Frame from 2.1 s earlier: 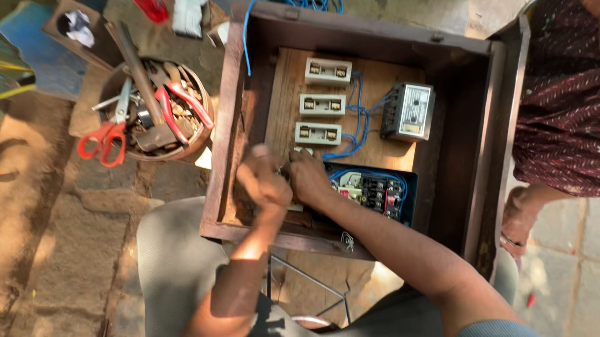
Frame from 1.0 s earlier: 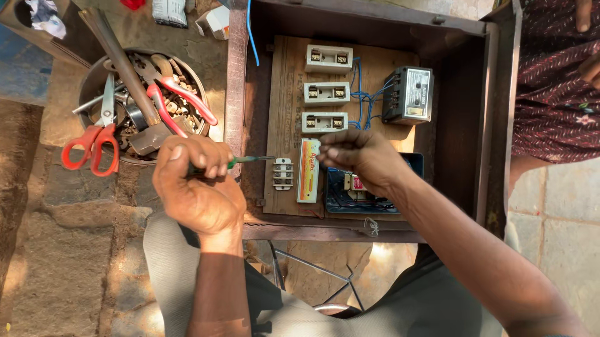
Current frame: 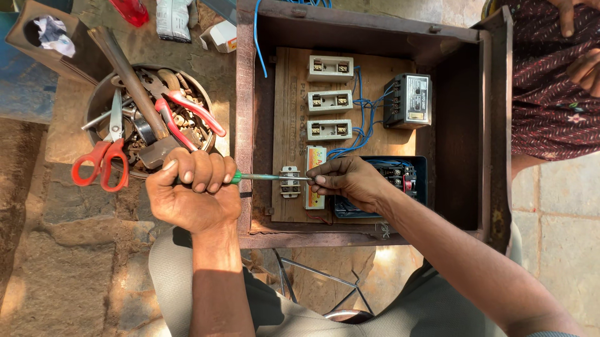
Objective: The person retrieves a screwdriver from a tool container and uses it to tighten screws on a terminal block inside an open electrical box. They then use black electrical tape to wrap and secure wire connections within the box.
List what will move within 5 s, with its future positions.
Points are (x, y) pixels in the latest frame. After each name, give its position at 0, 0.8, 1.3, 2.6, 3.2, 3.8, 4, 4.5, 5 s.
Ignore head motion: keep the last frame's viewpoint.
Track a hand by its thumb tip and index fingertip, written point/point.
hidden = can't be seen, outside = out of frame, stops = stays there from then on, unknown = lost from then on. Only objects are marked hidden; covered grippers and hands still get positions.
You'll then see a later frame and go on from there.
green-handled screwdriver: (239, 176) (263, 189) hidden hidden hidden (299, 195) (306, 197) (319, 201) (327, 207)
left hand: (167, 165)/(187, 181) (218, 178)/(233, 189) (287, 186)/(287, 197) (271, 186)/(272, 197) (286, 196)/(286, 207) (290, 188)/(301, 200) (282, 157)/(315, 175) (274, 148)/(239, 121) (269, 169)/(242, 124)
right hand: (319, 177)/(311, 175) (297, 190)/(295, 187) (309, 201)/(305, 191) (295, 196)/(292, 186) (305, 202)/(298, 185) (318, 205)/(310, 157) (341, 211)/(293, 185) (328, 215)/(339, 203) (331, 226)/(338, 228)

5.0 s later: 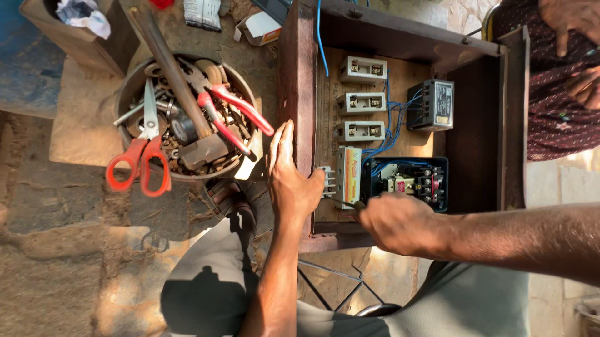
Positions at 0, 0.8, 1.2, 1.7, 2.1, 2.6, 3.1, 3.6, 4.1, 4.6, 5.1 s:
right hand: (365, 223)/(370, 225) (366, 194)/(371, 192) (380, 208)/(374, 191) (366, 202)/(367, 207) (384, 224)/(383, 219) (385, 229)/(380, 209) (379, 221)/(375, 200) (383, 209)/(385, 201) (367, 200)/(365, 191) (372, 208)/(376, 205) (370, 194)/(384, 192)

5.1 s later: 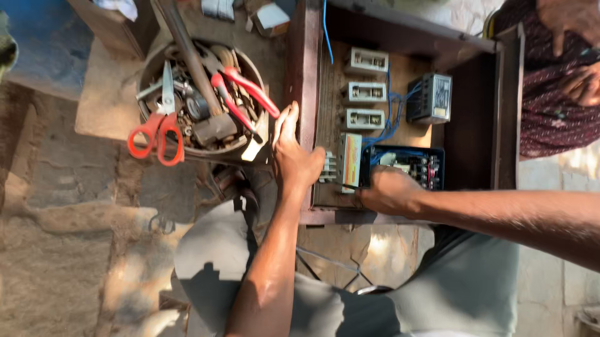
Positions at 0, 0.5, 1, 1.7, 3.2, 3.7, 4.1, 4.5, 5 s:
green-handled screwdriver: (358, 189) (362, 182) (362, 180) (361, 175) (354, 177) (348, 181) (340, 177) (345, 182) (415, 172)
right hand: (369, 184)/(383, 183) (379, 189)/(389, 182) (380, 189)/(389, 179) (385, 192)/(385, 179) (365, 177)/(371, 168) (350, 175)/(354, 178) (345, 184)/(354, 176) (353, 189)/(365, 185) (421, 187)/(440, 178)

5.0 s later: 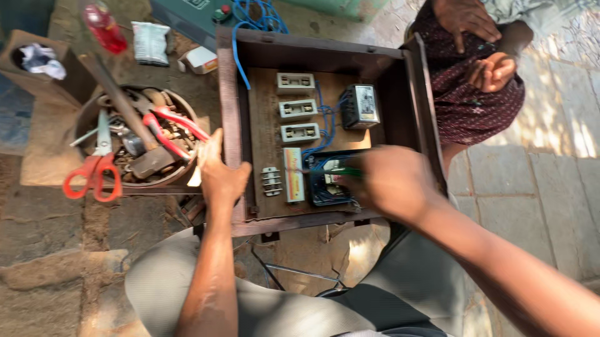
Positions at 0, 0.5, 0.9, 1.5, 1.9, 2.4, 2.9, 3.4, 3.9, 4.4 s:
green-handled screwdriver: (336, 171) (417, 191) (417, 192) (423, 203) (424, 198) (230, 209) (101, 132) (113, 141) stops
roll of black electrical tape: (131, 143) (131, 143) (131, 143) (131, 143) (131, 143) (131, 143) (131, 143) (240, 208) (351, 331) (368, 336)
left hand: (244, 160)/(215, 127) (308, 177)/(301, 156) (301, 179)/(301, 161) (305, 171)/(310, 166) (318, 158)/(320, 153) (238, 261)/(240, 253) (129, 168)/(113, 150) (240, 233)/(235, 233) outside/(327, 336) outside
right hand: (345, 184)/(362, 173) (423, 197)/(428, 194) (434, 153)/(409, 170) (429, 173)/(406, 190) (434, 166)/(408, 180) (347, 215)/(343, 200) (354, 189)/(356, 186) (363, 225)/(366, 216) outside/(379, 324) (388, 328)/(389, 321)

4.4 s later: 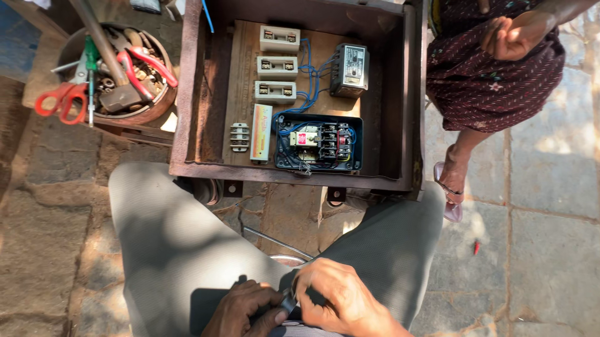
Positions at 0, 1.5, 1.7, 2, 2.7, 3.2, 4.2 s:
roll of black electrical tape: (287, 302) (290, 279) (308, 284) (318, 290) (146, 242) (19, 252) (110, 86)
strip of black tape: hidden (316, 238) (326, 243) (330, 255) (169, 243) (199, 230) (254, 207)
left hand: (286, 311)/(282, 308) (305, 296)/(285, 249) (307, 278)/(310, 264) (327, 306)/(321, 295) (161, 246)/(168, 242) (28, 235)/(41, 234) (244, 236)/(247, 230)
right hand: (300, 296)/(301, 288) (333, 217)/(330, 213) (340, 221)/(336, 221) (332, 220)/(330, 213) (160, 265)/(175, 257) (95, 248)/(94, 242) (257, 203)/(257, 198)

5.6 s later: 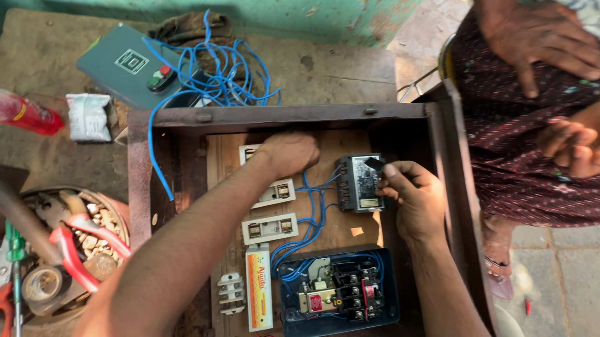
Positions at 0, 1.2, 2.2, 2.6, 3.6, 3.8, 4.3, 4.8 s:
strip of black tape: (375, 165) (330, 148) (332, 152) (334, 153) (318, 153) (314, 152) (312, 154) (305, 150)
left hand: (309, 156)/(304, 160) (295, 142)/(297, 142) (291, 158)/(298, 148) (292, 154)/(298, 148) (287, 154)/(290, 136) (291, 162)/(291, 143) (293, 151)/(284, 152) (293, 161)/(283, 149)
right hand: (388, 168)/(385, 169) (346, 150)/(349, 152) (349, 151)/(353, 152) (349, 153)/(352, 154) (318, 158)/(327, 150) (313, 155)/(322, 148) (317, 156)/(328, 147) (309, 153)/(319, 143)

